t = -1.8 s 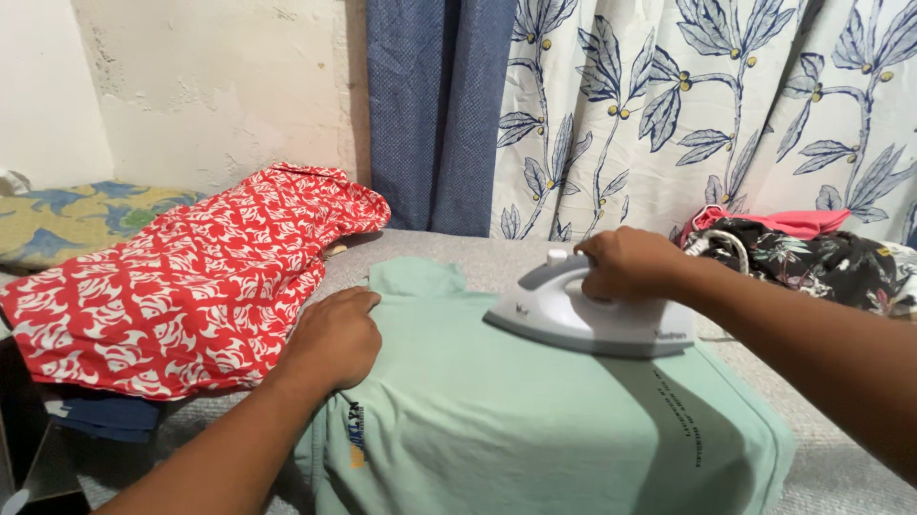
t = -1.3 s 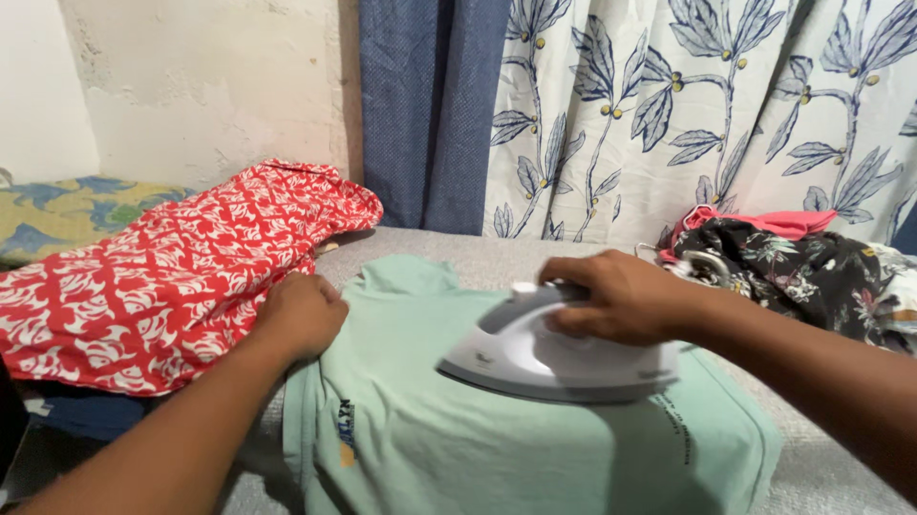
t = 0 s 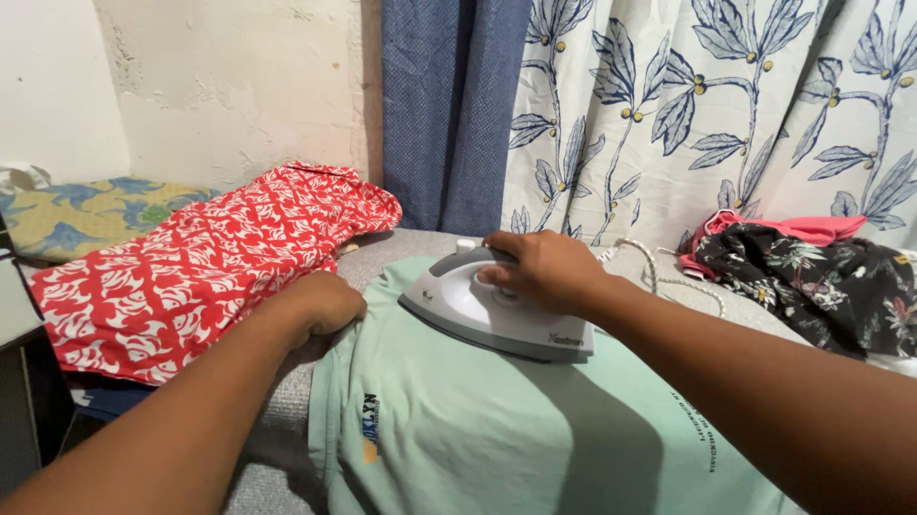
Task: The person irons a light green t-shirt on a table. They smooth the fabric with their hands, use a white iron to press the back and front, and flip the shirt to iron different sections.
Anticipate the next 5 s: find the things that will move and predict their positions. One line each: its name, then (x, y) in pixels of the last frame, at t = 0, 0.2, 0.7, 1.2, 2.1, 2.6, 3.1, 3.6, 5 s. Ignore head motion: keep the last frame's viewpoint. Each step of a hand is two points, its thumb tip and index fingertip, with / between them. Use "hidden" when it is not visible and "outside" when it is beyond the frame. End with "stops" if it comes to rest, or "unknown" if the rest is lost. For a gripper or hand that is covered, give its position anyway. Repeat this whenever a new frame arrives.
white and grey iron: (497, 306) (495, 328) (543, 304) (642, 299) (685, 297) (599, 351) (655, 337) (707, 325) (663, 360)
left hand: (357, 312)/(347, 316) (351, 307)/(354, 314) (352, 300)/(341, 317) (362, 299)/(341, 290) (451, 321)/(442, 294) (437, 324)/(433, 307) (437, 326)/(434, 307) (438, 325)/(434, 302) (424, 330)/(428, 306)
right hand: (481, 279)/(489, 251) (485, 300)/(483, 265) (529, 278)/(529, 249) (621, 269)/(634, 242) (662, 254)/(675, 229) (570, 309)/(580, 282) (622, 293)/(641, 273) (674, 277)/(692, 251) (631, 337)/(652, 320)

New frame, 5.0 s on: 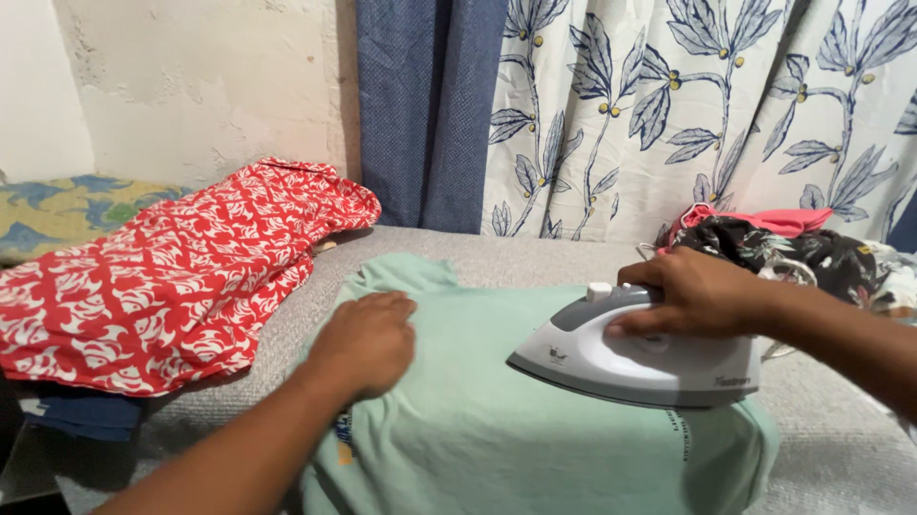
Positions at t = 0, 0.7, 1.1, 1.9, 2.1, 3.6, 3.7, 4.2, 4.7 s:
white and grey iron: (638, 352) (543, 368) (681, 357) (584, 342) (630, 321) (744, 301) (745, 286) (723, 215) (721, 236)
left hand: (401, 328)/(405, 304) (368, 321)/(379, 298) (366, 321)/(378, 298) (365, 320)/(381, 296) (365, 322)/(380, 296) (427, 331)/(421, 311) (443, 326)/(432, 310) (537, 349)/(510, 315) (537, 350)/(509, 317)
right hand: (606, 330)/(627, 313) (515, 351)/(544, 322) (648, 332)/(663, 310) (555, 320)/(578, 298) (598, 298)/(619, 277) (712, 270)/(727, 256) (727, 253)/(749, 237) (735, 224)/(761, 225) (720, 258)/(755, 263)

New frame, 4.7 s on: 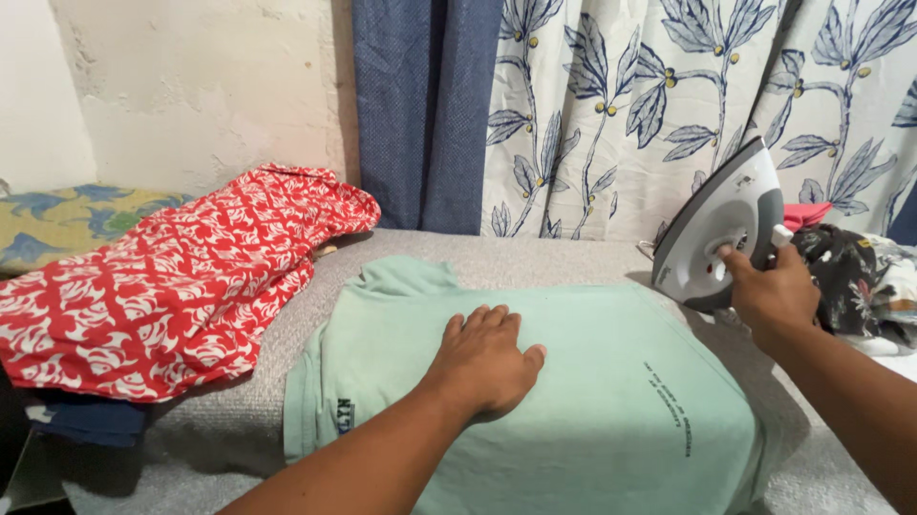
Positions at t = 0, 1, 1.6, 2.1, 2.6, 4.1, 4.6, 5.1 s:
light green t-shirt: (547, 401) (547, 401) (547, 401) (547, 401) (508, 394) (482, 315) (465, 170) (492, 277)
left hand: (538, 348)/(510, 316) (540, 351)/(511, 315) (543, 356)/(519, 314) (412, 305)/(373, 279) (377, 294)/(363, 278) (355, 126)/(352, 135) (357, 114)/(375, 128) (402, 265)/(367, 278)
right hand: (720, 254)/(755, 259) (568, 299)/(553, 296) (533, 323)/(532, 297) (562, 314)/(577, 294) (574, 305)/(578, 285) (611, 143)/(599, 152) (635, 145)/(621, 138) (631, 327)/(620, 305)

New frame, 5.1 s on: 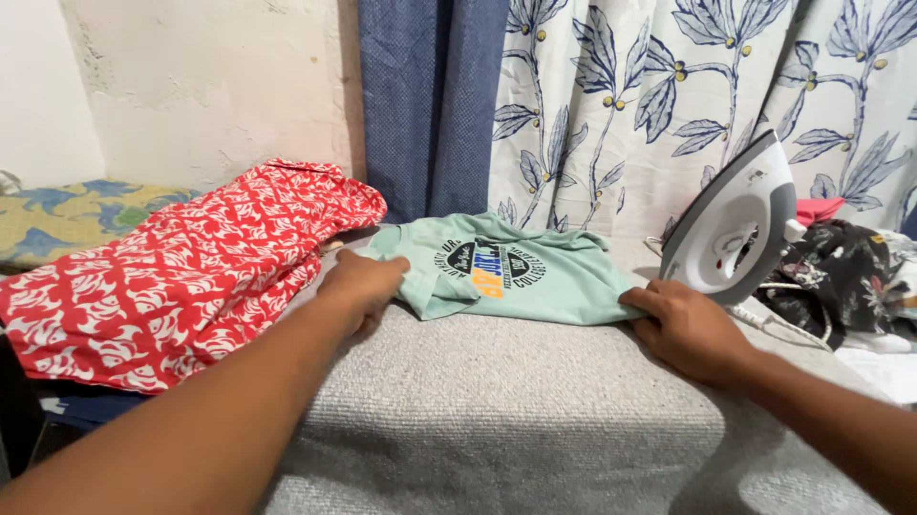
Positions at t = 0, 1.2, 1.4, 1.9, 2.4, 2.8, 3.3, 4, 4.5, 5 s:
light green t-shirt: (502, 272) (508, 272) (506, 277) (506, 281) (504, 278) (503, 277) (492, 262) (507, 283) (508, 287) (504, 291)
left hand: (407, 260)/(372, 273) (383, 317)/(394, 304) (386, 340)/(382, 331) (395, 299)/(361, 285) (479, 334)/(474, 321) (411, 308)/(420, 302) (363, 269)/(365, 259) (391, 346)/(402, 338) (393, 317)/(367, 328) (354, 301)/(342, 298)
right hand: (637, 322)/(627, 300) (688, 325)/(677, 313) (701, 319)/(687, 312) (705, 310)/(699, 302) (655, 342)/(647, 327) (613, 342)/(637, 329) (640, 268)/(641, 272) (693, 326)/(686, 325) (709, 328)/(706, 329) (458, 401)/(459, 360)

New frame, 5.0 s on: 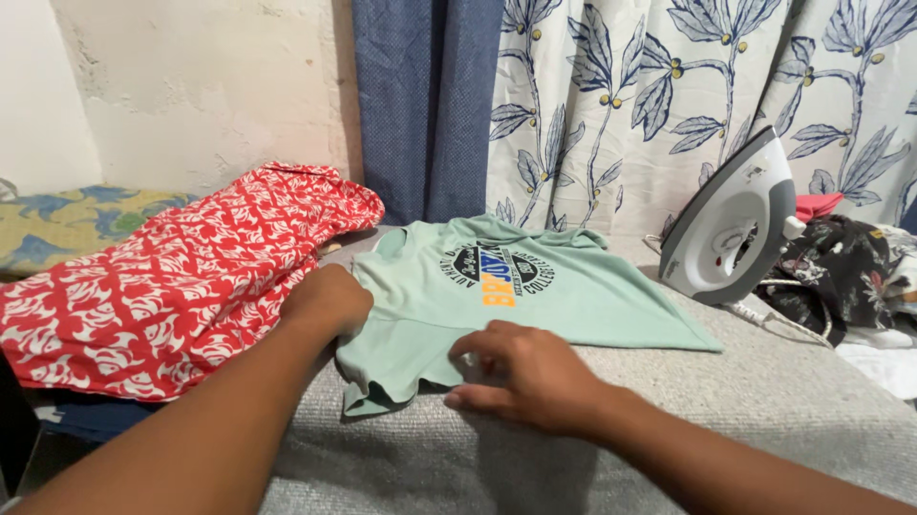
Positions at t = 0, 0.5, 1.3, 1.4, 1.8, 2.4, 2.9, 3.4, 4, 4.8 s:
white and grey iron: (729, 222) (729, 222) (729, 222) (729, 222) (729, 222) (731, 221) (708, 210) (652, 305) (607, 309) (583, 271)
left hand: (354, 300)/(342, 297) (358, 301)/(350, 287) (347, 303)/(336, 300) (344, 305)/(333, 302) (398, 301)/(378, 273) (479, 347)/(489, 336) (468, 350)/(466, 335) (469, 350)/(457, 342) stops
right hand: (458, 400)/(459, 358) (484, 396)/(478, 396) (624, 323)/(640, 305) (645, 324)/(666, 310) (673, 326)/(678, 302) (727, 272)/(756, 271) (748, 212)/(754, 211) (651, 278)/(643, 259) (612, 282)/(616, 274) (587, 244)/(588, 233)

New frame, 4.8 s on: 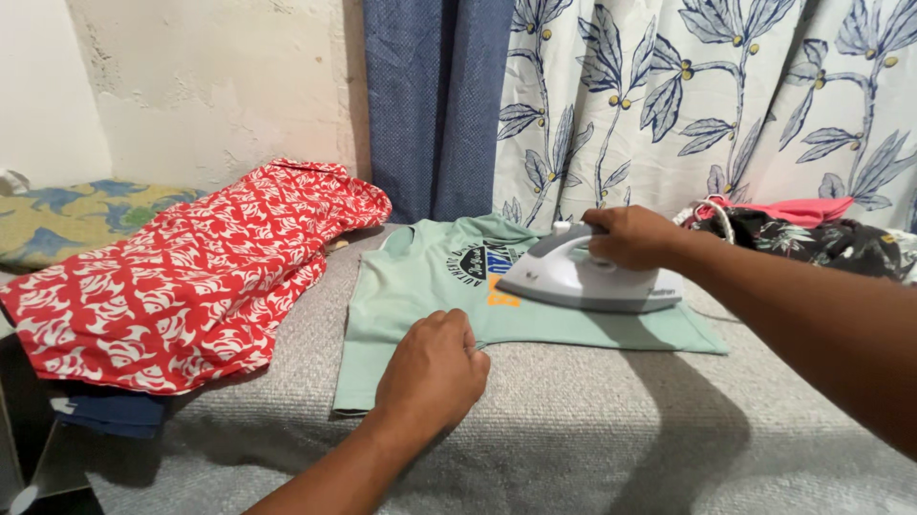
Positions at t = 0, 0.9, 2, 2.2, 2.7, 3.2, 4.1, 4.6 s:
white and grey iron: (590, 275) (590, 285) (541, 277) (554, 293) (606, 287) (621, 274) (647, 314) (690, 317)
light green t-shirt: (481, 295) (481, 295) (469, 304) (453, 308) (502, 291) stops
left hand: (478, 356)/(462, 350) (479, 355)/(463, 350) (349, 299)/(335, 297) (349, 299)/(335, 297) (432, 302)/(419, 294) (494, 343)/(494, 339) (478, 349)/(484, 335) (478, 349)/(479, 337)
right hand: (593, 248)/(594, 237) (589, 254)/(579, 230) (537, 244)/(533, 222) (558, 260)/(549, 237) (599, 254)/(597, 230) (621, 245)/(616, 224) (644, 281)/(631, 254) (687, 284)/(677, 257)

